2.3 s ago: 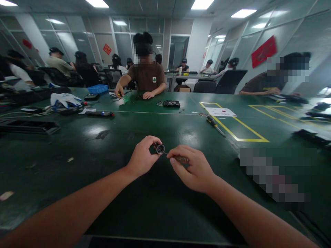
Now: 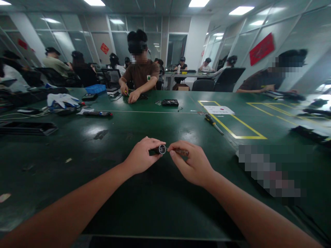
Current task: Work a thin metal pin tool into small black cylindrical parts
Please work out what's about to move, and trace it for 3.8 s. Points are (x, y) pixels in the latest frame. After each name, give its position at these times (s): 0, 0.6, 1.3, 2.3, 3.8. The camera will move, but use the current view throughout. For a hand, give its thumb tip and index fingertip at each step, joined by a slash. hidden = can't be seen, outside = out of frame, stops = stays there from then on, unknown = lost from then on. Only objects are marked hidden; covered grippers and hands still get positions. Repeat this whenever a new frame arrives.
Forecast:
thin metal pin tool with amber handle: (177, 150) (175, 145) (175, 145) (175, 144) (183, 136)
small black cylinder with silver rim: (161, 149) (156, 151) (156, 147) (154, 146) (155, 150)
left hand: (161, 153)/(167, 146) (157, 159)/(161, 149) (157, 151)/(163, 143) (158, 151)/(160, 142) (156, 154)/(160, 147)
right hand: (172, 152)/(168, 152) (173, 143)/(169, 145) (172, 146)/(168, 146) (173, 143)/(171, 142) (183, 134)/(182, 134)

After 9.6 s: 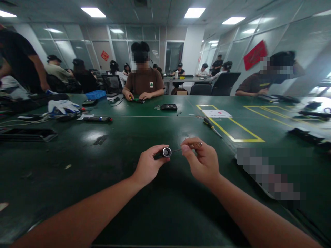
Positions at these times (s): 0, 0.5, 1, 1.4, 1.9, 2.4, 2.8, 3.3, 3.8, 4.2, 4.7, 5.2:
right hand: (183, 145)/(182, 148) (177, 150)/(175, 151) stops

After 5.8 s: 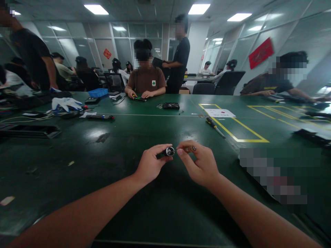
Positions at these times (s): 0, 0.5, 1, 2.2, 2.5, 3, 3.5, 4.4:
thin metal pin tool with amber handle: (185, 149) (185, 148) (175, 159) (185, 145) (185, 146) (185, 147) (184, 143) (185, 148)
left hand: (172, 157)/(174, 146) (172, 156)/(173, 146) (171, 155)/(172, 146) (168, 153)/(169, 142) stops
right hand: (180, 150)/(178, 150) (180, 148)/(177, 149) (172, 159)/(169, 159) (182, 143)/(180, 144) (182, 144)/(179, 146) (181, 145)/(178, 147) (186, 136)/(186, 140) (181, 148)/(178, 148)

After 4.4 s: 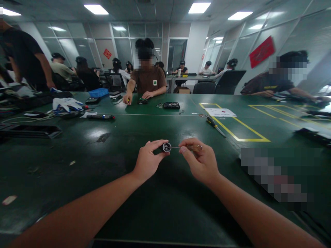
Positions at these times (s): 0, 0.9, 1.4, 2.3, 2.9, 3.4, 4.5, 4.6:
thin metal pin tool with amber handle: (185, 147) (187, 141) (184, 146) (183, 143) (185, 143) (184, 147) (185, 143) (183, 143)
right hand: (181, 147)/(179, 147) (187, 137)/(186, 138) (181, 146)/(178, 146) (182, 140)/(180, 141) (185, 139)/(184, 140) (180, 147)/(177, 147) (184, 140)/(182, 141) (183, 142)/(180, 143)

